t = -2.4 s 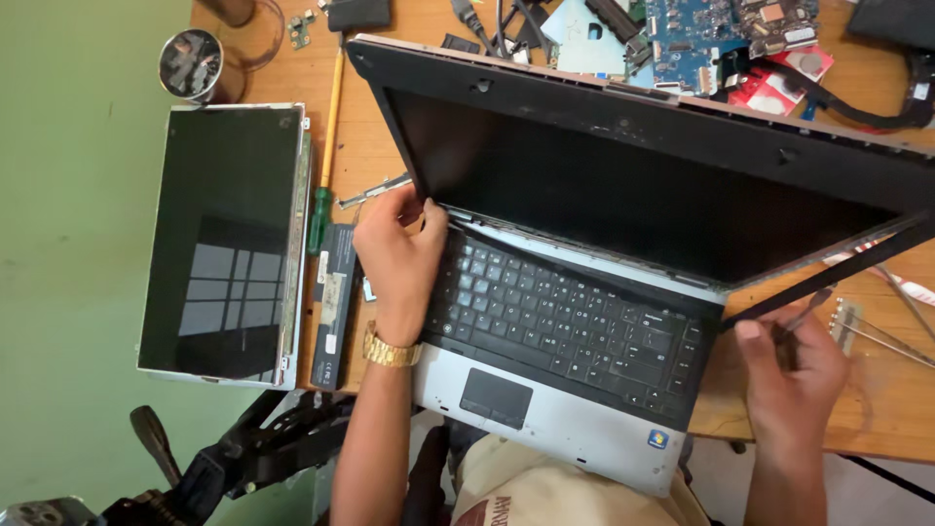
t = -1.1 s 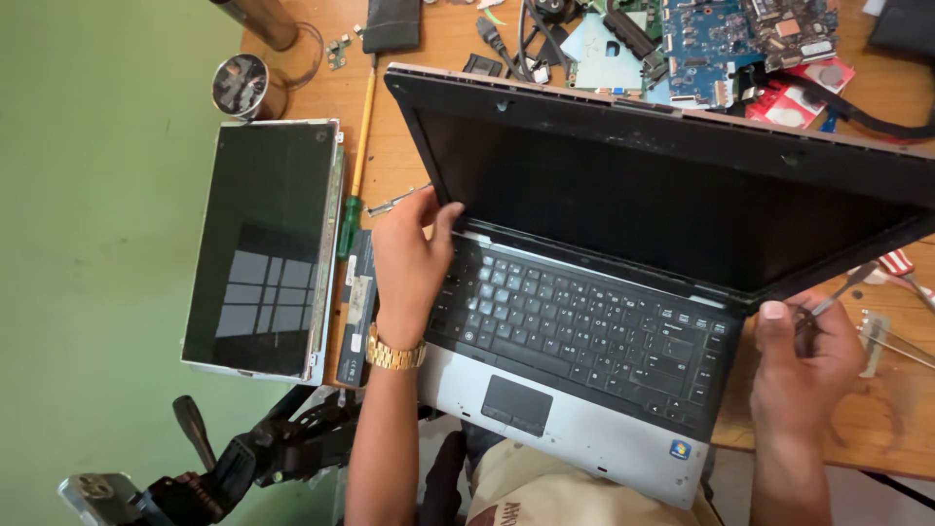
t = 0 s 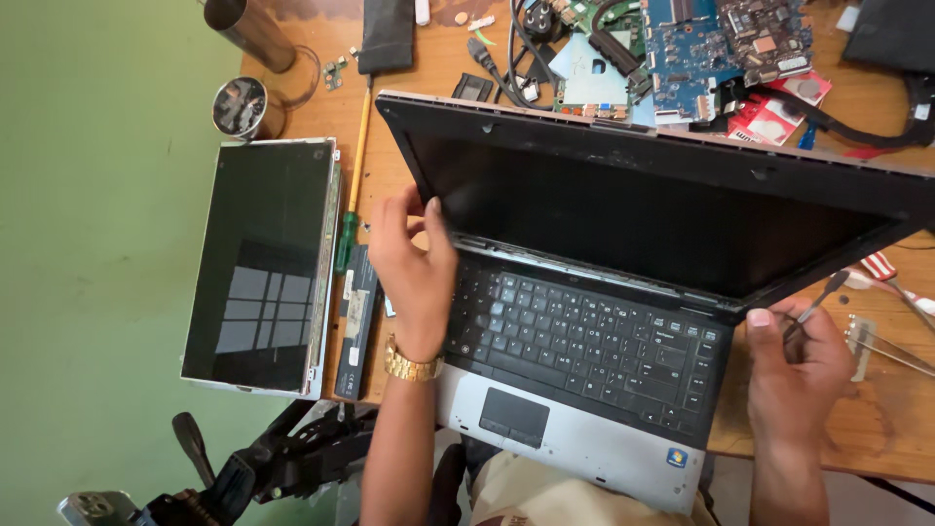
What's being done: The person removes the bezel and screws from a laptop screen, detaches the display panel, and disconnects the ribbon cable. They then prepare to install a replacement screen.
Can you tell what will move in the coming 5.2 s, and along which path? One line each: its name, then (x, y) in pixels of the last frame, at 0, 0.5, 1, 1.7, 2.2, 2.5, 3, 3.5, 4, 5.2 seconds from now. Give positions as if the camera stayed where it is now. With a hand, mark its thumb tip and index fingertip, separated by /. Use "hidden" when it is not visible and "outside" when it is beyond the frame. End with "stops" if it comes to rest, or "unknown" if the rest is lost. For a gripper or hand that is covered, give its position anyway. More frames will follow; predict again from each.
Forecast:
silver and black laptop: (592, 292) (592, 292) (592, 292) (592, 292) (592, 292) (592, 292) (592, 292) (592, 292) (592, 292) (587, 265)
black plastic screen bezel: (636, 216) (631, 216) (626, 219) (626, 226) (618, 231) (613, 235) (606, 258) (802, 229) outside outside
thin metal pry tool: (812, 305) (811, 308) (820, 306) (815, 316) (814, 314) (815, 317) (840, 342) hidden hidden (849, 373)
left hand: (434, 199)/(422, 183) (430, 196)/(419, 176) (427, 184)/(403, 151) (416, 191)/(406, 157) (403, 190)/(392, 158) (395, 189)/(378, 153) (338, 196)/(354, 198) (376, 252)/(376, 209) (388, 185)/(398, 160) (421, 167)/(425, 208)
right hand: (756, 313)/(763, 312) (753, 314)/(757, 321) (761, 316)/(763, 323) (756, 319)/(760, 330) (759, 320)/(763, 329) (761, 324)/(765, 327) (784, 349)/(780, 345) outside outside (821, 342)/(847, 331)

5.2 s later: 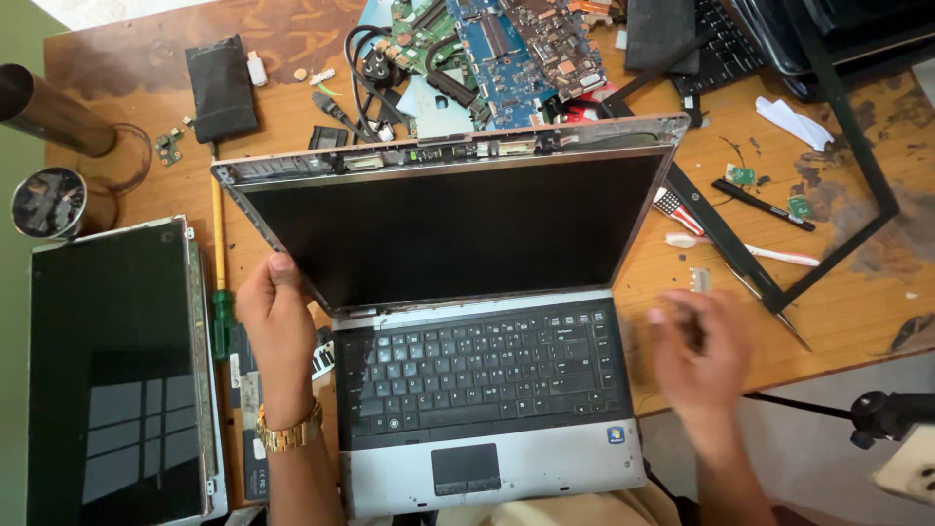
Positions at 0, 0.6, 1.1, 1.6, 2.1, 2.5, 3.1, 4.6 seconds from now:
thin metal pry tool: (690, 327) (630, 274) (632, 275) (599, 294) (688, 290) (695, 290) (671, 238) (616, 283)
left hand: (281, 250)/(297, 290) (278, 228)/(305, 265) (279, 244)/(283, 233) (309, 260)/(273, 230) (300, 268)/(277, 229) (293, 289)/(271, 241) (247, 259)/(251, 236) (261, 253)/(268, 248)
right hand: (665, 309)/(678, 295) (605, 278)/(616, 276) (609, 277)/(620, 275) (585, 300)/(633, 236) (625, 283)/(631, 238) (633, 281)/(633, 242) (653, 266)/(660, 234) (626, 172)/(638, 145)

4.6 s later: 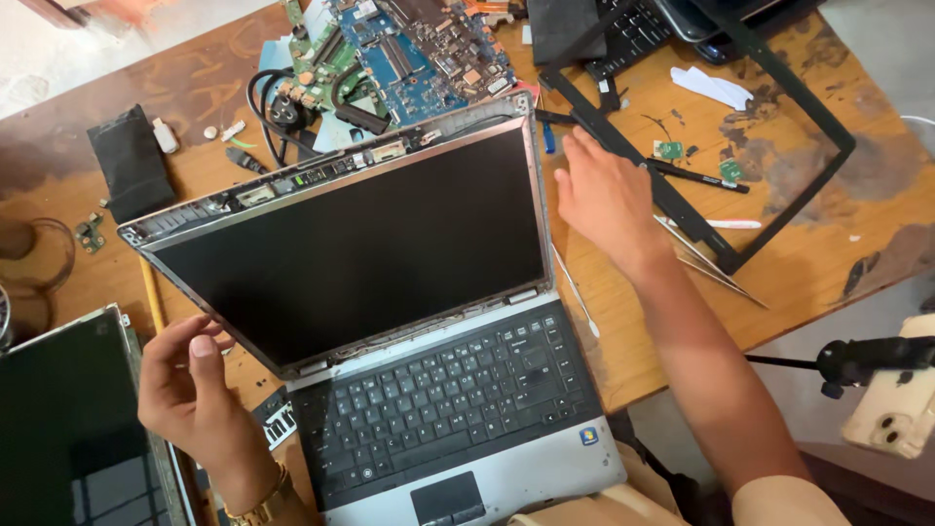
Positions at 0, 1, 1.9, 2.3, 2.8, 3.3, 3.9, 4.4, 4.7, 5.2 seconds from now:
silver and black laptop: (421, 339) (421, 339) (437, 323) (431, 328) (444, 336) (469, 318) (460, 317) stops
small red screwdriver: hidden hidden (635, 108) (615, 121) (663, 202) (672, 144) (644, 100) (629, 107) (637, 109) (636, 111)
left hand: (200, 332)/(209, 324) (236, 315)/(233, 312) (527, 166)/(503, 111) (531, 151)/(500, 109) (545, 131)/(512, 128) (545, 132)/(517, 130) (542, 130)/(521, 123) (540, 128)/(526, 120) stops
right hand: (557, 172)/(563, 143) (584, 142)/(570, 131) (634, 109)/(630, 96) (644, 117)/(645, 115) (684, 178)/(687, 188) (656, 148)/(665, 145) (637, 103)/(646, 89) (622, 113)/(627, 97) (635, 113)/(640, 95) (629, 113)/(637, 105)

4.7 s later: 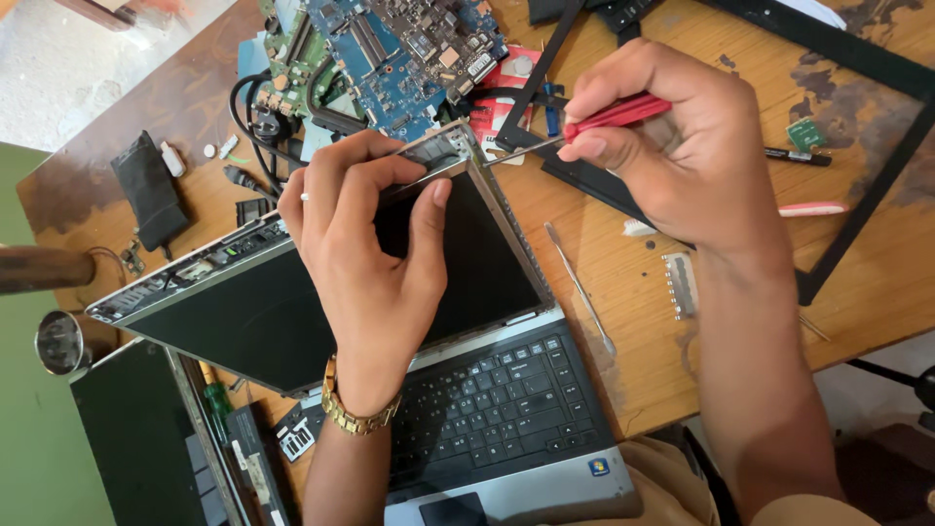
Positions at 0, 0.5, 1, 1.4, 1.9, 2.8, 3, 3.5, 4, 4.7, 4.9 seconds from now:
small red screwdriver: (581, 131) (583, 133) (578, 136) (576, 131) (579, 145) (587, 130) (588, 133) (591, 128) (587, 120) (630, 129) (632, 167)
right hand: (576, 140)/(587, 108) (569, 140)/(586, 122) (583, 130)/(587, 100) (599, 113)/(605, 74) (598, 115)/(584, 148) (605, 104)/(593, 76) (596, 115)/(598, 86) (614, 120)/(600, 88) (587, 135)/(595, 101) (652, 73)/(656, 62) (639, 110)/(649, 74)

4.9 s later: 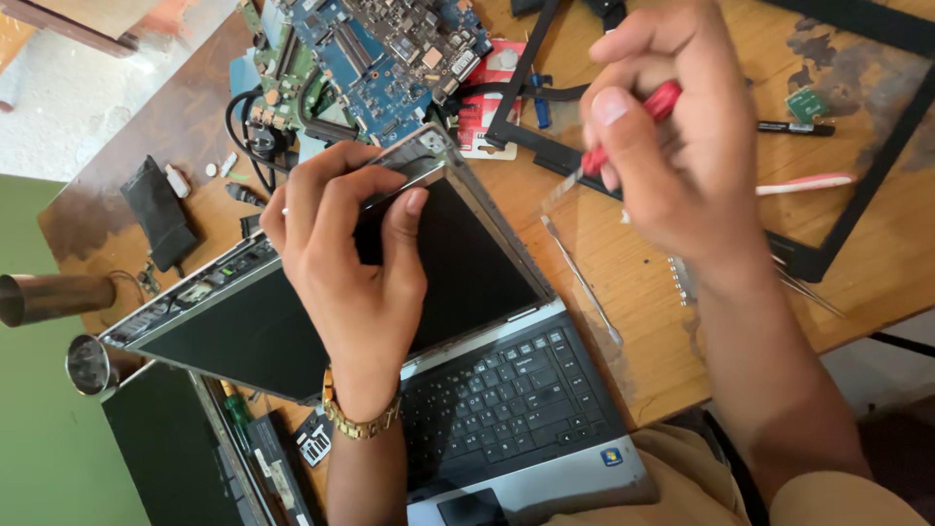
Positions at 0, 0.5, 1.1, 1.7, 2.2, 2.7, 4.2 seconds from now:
silver and black laptop: (431, 351) (433, 349) (440, 364) (405, 421) (395, 410) (356, 406) (362, 380)
small red screwdriver: (602, 155) (629, 239) (642, 256) (462, 314) (108, 349) hidden (171, 235)
left hand: (419, 188)/(393, 194) (425, 186)/(385, 199) (417, 212)/(384, 195) (221, 379)/(215, 369) (261, 383)/(242, 374) (221, 411)/(201, 391) (142, 410)/(172, 361)
right hand: (603, 95)/(612, 56) (632, 202)/(629, 191) (649, 215)/(644, 203) (462, 297)/(479, 252) (135, 346)/(90, 342) (208, 193)/(208, 170) (194, 267)/(183, 233)

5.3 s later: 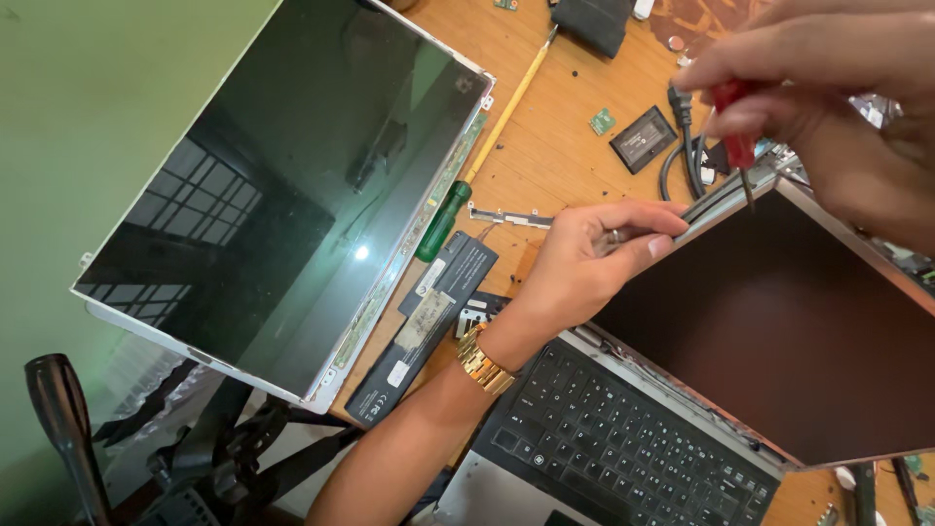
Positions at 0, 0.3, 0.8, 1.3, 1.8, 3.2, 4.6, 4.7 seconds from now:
silver and black laptop: (679, 397) (680, 402) (676, 399) (682, 404) (693, 400) (704, 400) stops
small red screwdriver: (738, 142) (729, 107) (730, 107) (722, 117) (712, 103) (719, 94) hidden hidden
right hand: (737, 86)/(702, 73) (718, 52)/(678, 42) (718, 48)/(679, 36) (715, 76)/(672, 50) (704, 80)/(670, 47) (688, 67)/(659, 41) (644, 80)/(609, 67) (645, 84)/(606, 76)

